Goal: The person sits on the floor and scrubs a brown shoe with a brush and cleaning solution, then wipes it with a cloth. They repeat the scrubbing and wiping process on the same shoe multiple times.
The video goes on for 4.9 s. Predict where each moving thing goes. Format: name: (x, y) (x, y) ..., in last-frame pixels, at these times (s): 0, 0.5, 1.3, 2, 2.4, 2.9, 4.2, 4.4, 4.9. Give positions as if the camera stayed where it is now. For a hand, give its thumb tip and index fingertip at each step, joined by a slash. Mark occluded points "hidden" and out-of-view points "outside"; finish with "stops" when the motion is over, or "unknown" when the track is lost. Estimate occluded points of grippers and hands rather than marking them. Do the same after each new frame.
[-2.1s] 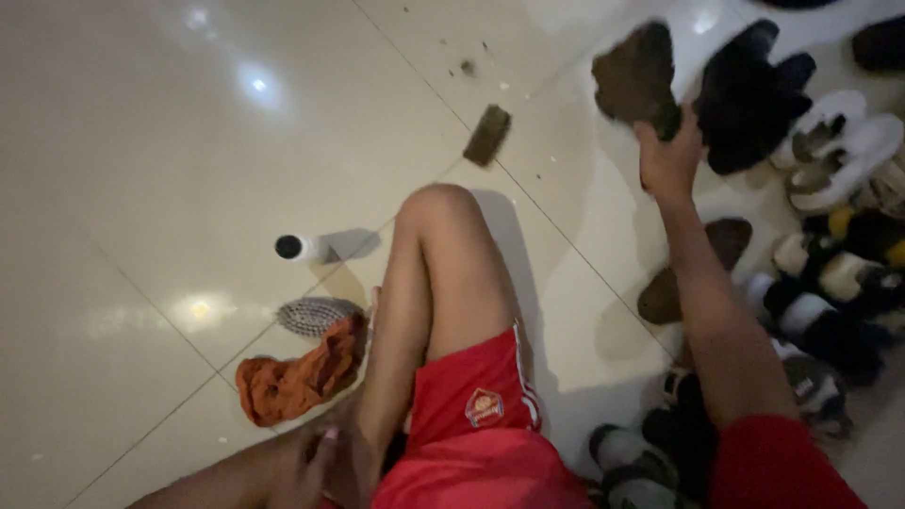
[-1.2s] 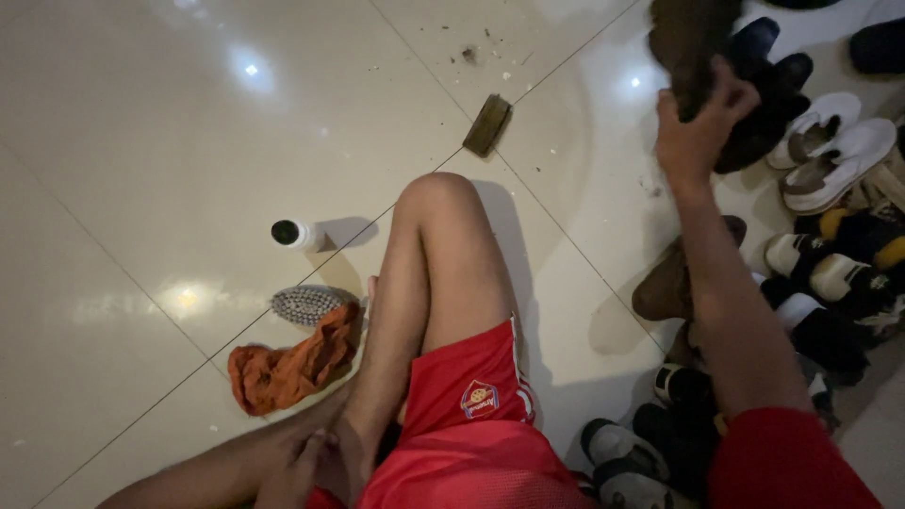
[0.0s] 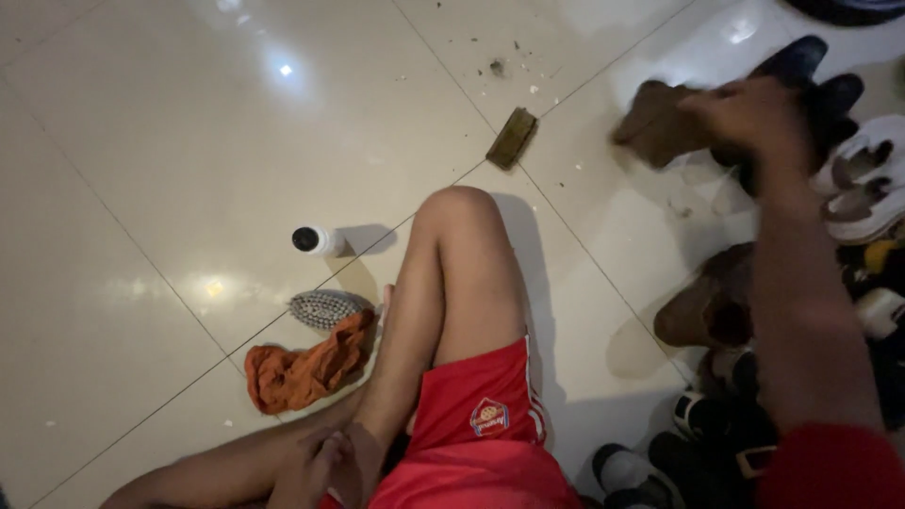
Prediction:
brown leather boot: (662, 123) (877, 7) hidden outside outside outside outside outside outside
left hand: (335, 440)/(348, 445) (425, 417)/(435, 401) outside outside outside outside outside outside outside
right hand: (681, 103)/(710, 103) outside unknown

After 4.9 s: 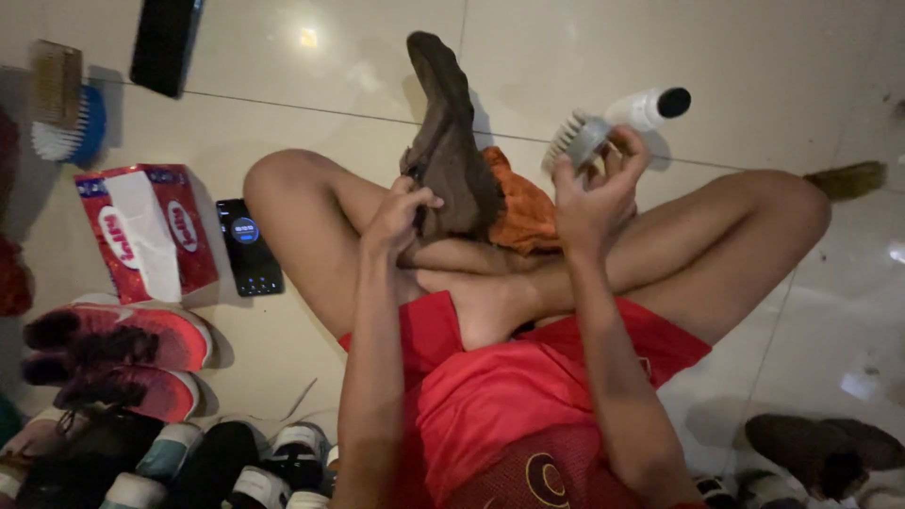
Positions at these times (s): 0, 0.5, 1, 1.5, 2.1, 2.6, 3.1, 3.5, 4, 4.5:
brown leather boot: (448, 144) (444, 131) (453, 138) (457, 142) (451, 152) (445, 135) (443, 124) (446, 152) (443, 141) (429, 129)
white and grey oval scrub brush: (577, 147) (476, 176) (490, 161) (501, 225) (490, 243) (470, 199) (455, 176) (447, 217) (439, 196) (434, 157)
left hand: (441, 195)/(428, 187) (445, 205)/(439, 206) (443, 209)/(436, 213) (445, 193)/(439, 199) (433, 206)/(429, 189) (428, 207)/(421, 184) (424, 193)/(413, 200) (425, 182)/(433, 180) (422, 192)/(438, 176) (419, 189)/(417, 191)
right hand: (558, 161)/(615, 132) (467, 189)/(485, 140) (476, 176)/(489, 129) (482, 249)/(480, 209) (481, 265)/(479, 226) (456, 218)/(461, 175) (431, 189)/(466, 142) (438, 228)/(472, 185) (435, 216)/(462, 171) (422, 168)/(457, 126)

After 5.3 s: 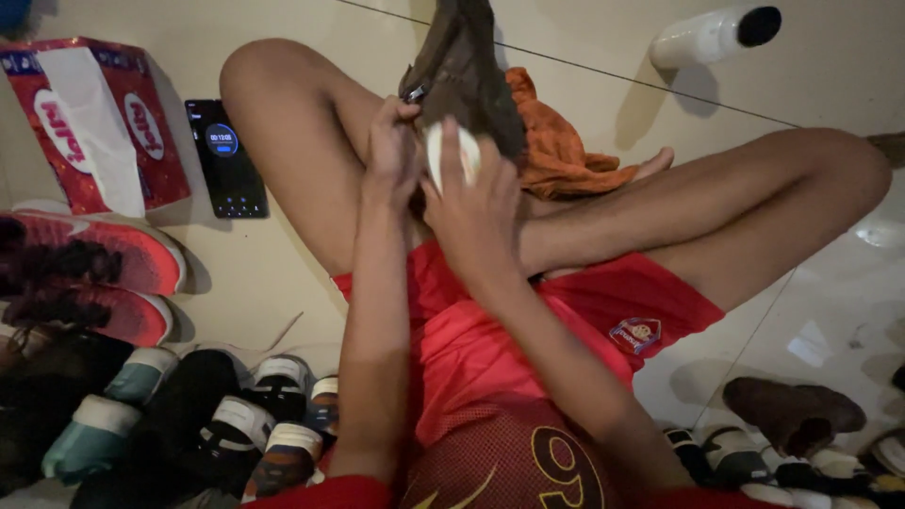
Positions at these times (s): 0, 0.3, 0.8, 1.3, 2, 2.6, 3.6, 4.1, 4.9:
brown leather boot: (464, 78) (463, 74) (468, 93) (459, 86) (476, 110) (511, 92) (564, 107) (545, 114) (520, 119)
white and grey oval scrub brush: (451, 156) (444, 140) (482, 183) (467, 170) (633, 192) (636, 220) (600, 225) (552, 260) (623, 168)
left hand: (417, 108)/(424, 94) (402, 103)/(440, 84) (421, 111)/(399, 104) (396, 89)/(449, 80) (428, 88)/(472, 85) (422, 173)/(488, 175) (394, 213)/(460, 267) (380, 206)/(491, 264) (449, 239)/(456, 277)
right hand: (427, 179)/(450, 123) (423, 155)/(436, 108) (451, 202)/(476, 153) (443, 196)/(457, 138) (684, 191)/(638, 152) (684, 255)/(678, 166) (567, 251)/(593, 203) (524, 296)/(539, 242) (584, 188)/(618, 125)

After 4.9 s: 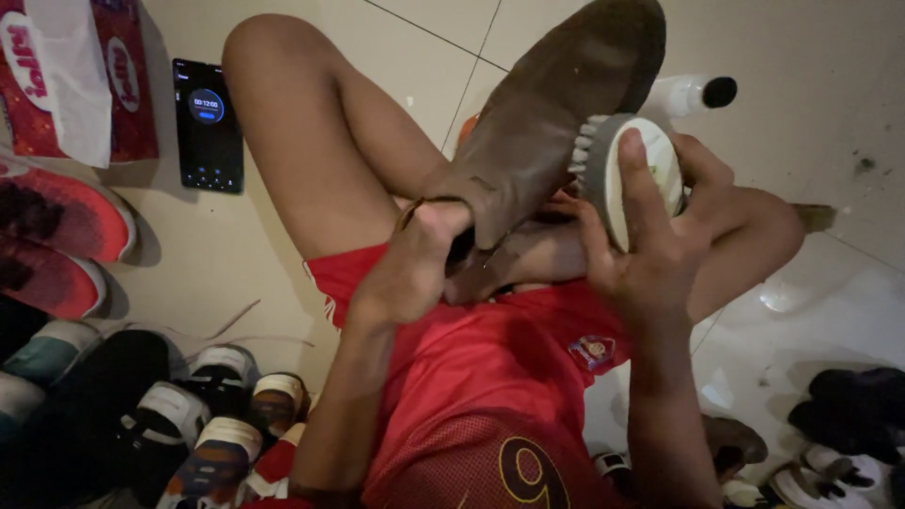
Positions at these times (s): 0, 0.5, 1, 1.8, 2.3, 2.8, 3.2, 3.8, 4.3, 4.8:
brown leather boot: (544, 120) (530, 114) (530, 129) (529, 100) (533, 105) (523, 106) (551, 102) (489, 127) (483, 140) (491, 133)
white and grey oval scrub brush: (626, 177) (554, 210) (526, 232) (590, 187) (522, 249) (557, 210) (571, 219) (525, 256) (526, 273) (549, 237)
left hand: (464, 219)/(459, 259) (450, 223)/(445, 240) (492, 240)/(495, 269) (418, 261)/(477, 259) (371, 221)/(511, 209) (370, 228)/(482, 253) (373, 206)/(436, 250) (363, 189)/(457, 227) (347, 192)/(466, 202) (339, 193)/(483, 167)
right hand: (585, 194)/(633, 136) (538, 240)/(561, 174) (531, 256)/(552, 179) (551, 215)/(595, 163) (499, 281)/(540, 226) (524, 239)/(573, 178) (536, 246)/(578, 189) (495, 280)/(525, 227) (490, 302)/(518, 255) (510, 266)/(543, 200)

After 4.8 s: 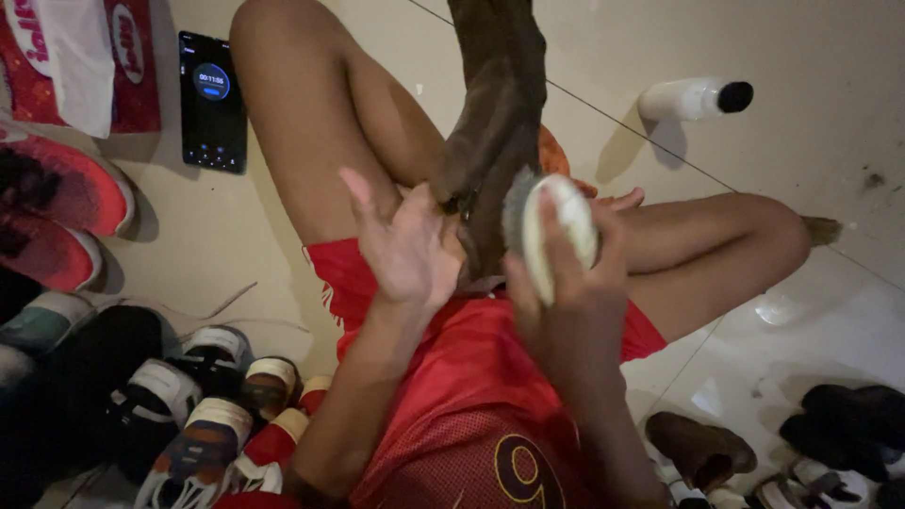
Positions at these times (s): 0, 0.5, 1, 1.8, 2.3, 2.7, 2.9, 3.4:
brown leather boot: (498, 120) (513, 169) (508, 160) (475, 135) (488, 140) (481, 136) stops
white and grey oval scrub brush: (552, 230) (610, 257) (616, 260) (527, 191) (523, 217) (504, 224) (502, 244) (491, 240)
left hand: (339, 176)/(488, 155) (431, 100)/(497, 132) (514, 249)/(522, 177) (494, 232)/(505, 167) (485, 182)/(517, 181) (433, 144)/(500, 173) (427, 159)/(512, 190) (402, 149)/(501, 187)
right hand: (510, 259)/(548, 192) (657, 261)/(609, 224) (643, 247)/(642, 212) (499, 210)/(531, 157) (492, 237)/(518, 185) (479, 244)/(510, 192) (472, 266)/(504, 219) (469, 268)/(499, 218)

